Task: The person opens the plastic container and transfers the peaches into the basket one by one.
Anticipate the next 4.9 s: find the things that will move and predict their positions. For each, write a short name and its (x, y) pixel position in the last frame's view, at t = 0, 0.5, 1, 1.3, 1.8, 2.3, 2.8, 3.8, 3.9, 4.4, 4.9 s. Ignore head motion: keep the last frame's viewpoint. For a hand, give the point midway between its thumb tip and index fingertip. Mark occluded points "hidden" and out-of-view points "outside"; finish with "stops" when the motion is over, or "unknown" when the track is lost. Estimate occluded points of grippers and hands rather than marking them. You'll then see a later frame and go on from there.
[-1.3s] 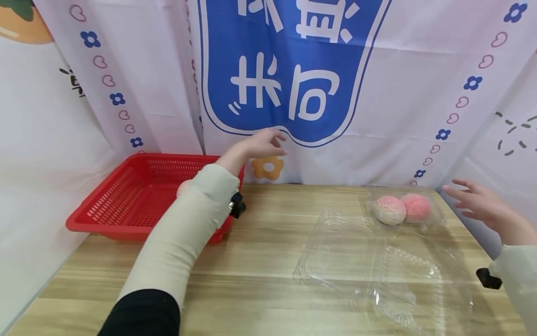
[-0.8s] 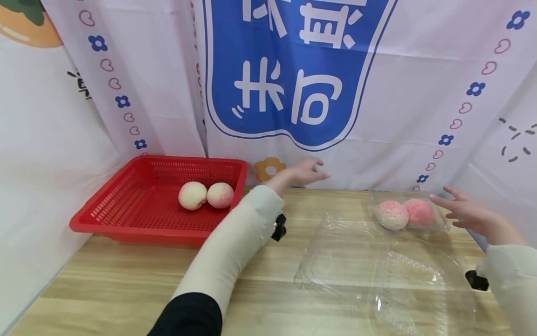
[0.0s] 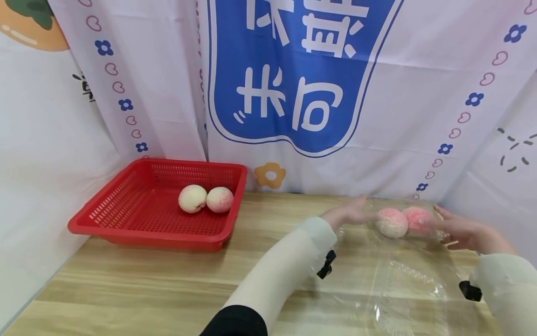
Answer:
clear plastic clamshell container: (404, 221) (405, 221) (403, 221) (402, 207) (379, 197) (344, 193) (317, 198) (295, 211) (294, 212) (291, 219) (293, 218)
pink and cream peach: (392, 223) (392, 223) (389, 222) (387, 209) (364, 202) (328, 198) (300, 203) (279, 217) (278, 217) (274, 222) (275, 222)
bright pink peach: (417, 220) (417, 220) (416, 219) (415, 206) (394, 199) (358, 194) (330, 200) (308, 214) (306, 214) (303, 222) (305, 222)
left hand: (366, 204) (373, 213) (369, 216) (369, 205) (345, 197) (309, 196) (282, 202) (261, 213) (261, 213) (258, 216) (253, 211)
right hand: (422, 211) (420, 212) (419, 213) (418, 203) (394, 194) (357, 190) (329, 194) (310, 208) (310, 209) (310, 218) (313, 209)

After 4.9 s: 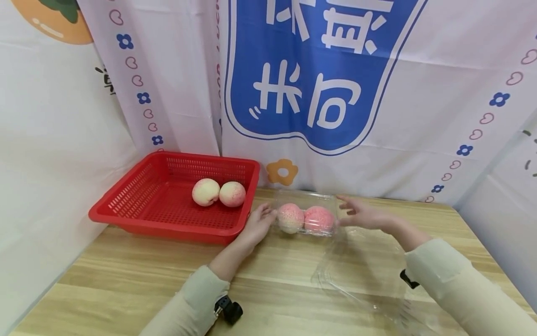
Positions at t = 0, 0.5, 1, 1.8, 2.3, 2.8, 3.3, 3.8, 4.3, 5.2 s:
right hand: (326, 207) (296, 198) (280, 216) (281, 211) (280, 215) (284, 215) (319, 212) (314, 216) (319, 214) (324, 210)

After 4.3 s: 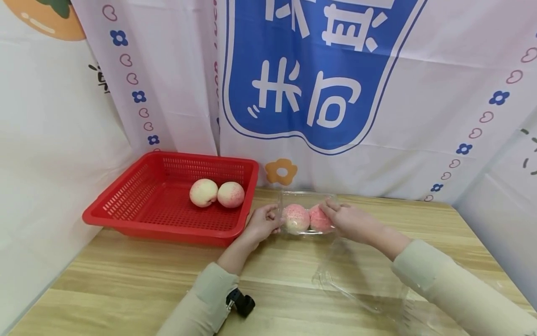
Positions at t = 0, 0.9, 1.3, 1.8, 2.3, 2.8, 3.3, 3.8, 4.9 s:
clear plastic clamshell container: (310, 215) (309, 215) (309, 213) (309, 209) (309, 204) stops
right hand: (320, 214) (324, 210) (325, 200) (330, 188) (331, 177) (327, 170) (332, 171) (343, 166) (326, 199)

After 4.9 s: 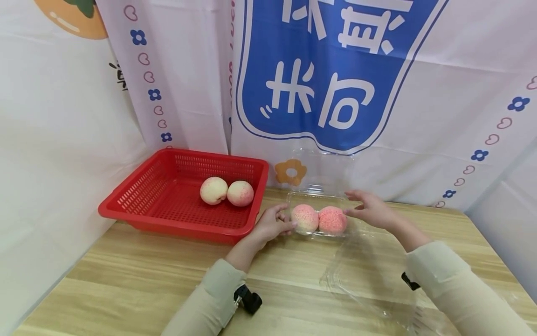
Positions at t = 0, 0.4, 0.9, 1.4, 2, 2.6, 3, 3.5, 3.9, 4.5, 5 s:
pink and cream peach: (305, 219) (305, 219) (305, 219) (305, 219) (309, 218) (310, 219) (310, 218) (311, 216) (312, 208) (276, 187) (245, 195)
left hand: (286, 214) (286, 214) (286, 214) (296, 204) (305, 207) (306, 211) (305, 215) (306, 217) (309, 209) (271, 183) (239, 189)
right hand: (336, 201) (336, 205) (338, 211) stops

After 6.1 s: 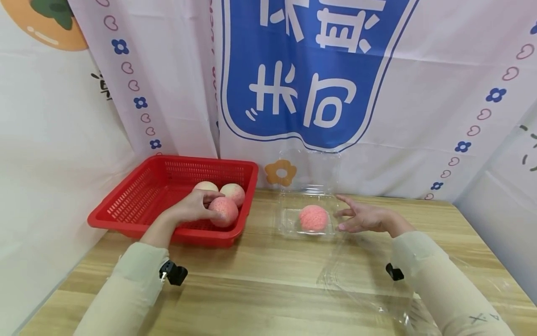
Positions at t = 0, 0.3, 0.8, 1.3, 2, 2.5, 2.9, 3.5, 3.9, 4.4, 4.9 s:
left hand: (219, 205) (222, 210) (223, 211) (222, 211) (232, 193) (259, 182) (293, 192) (305, 202) (308, 206) (309, 212) (310, 215)

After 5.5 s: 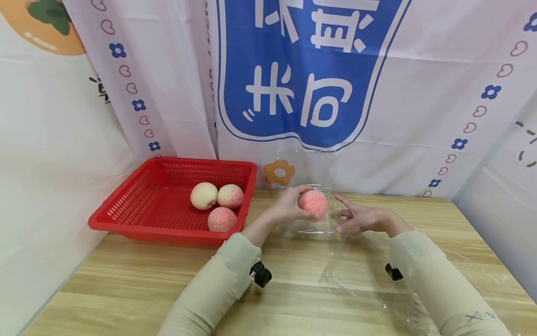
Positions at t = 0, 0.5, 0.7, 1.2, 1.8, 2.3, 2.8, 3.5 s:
bright pink peach: (313, 204) (306, 198) (299, 197) (258, 191) (216, 192) (198, 199) (194, 208) (194, 214)
left hand: (309, 202) (303, 195) (296, 195) (256, 187) (213, 187) (195, 194) (191, 202) (191, 206)

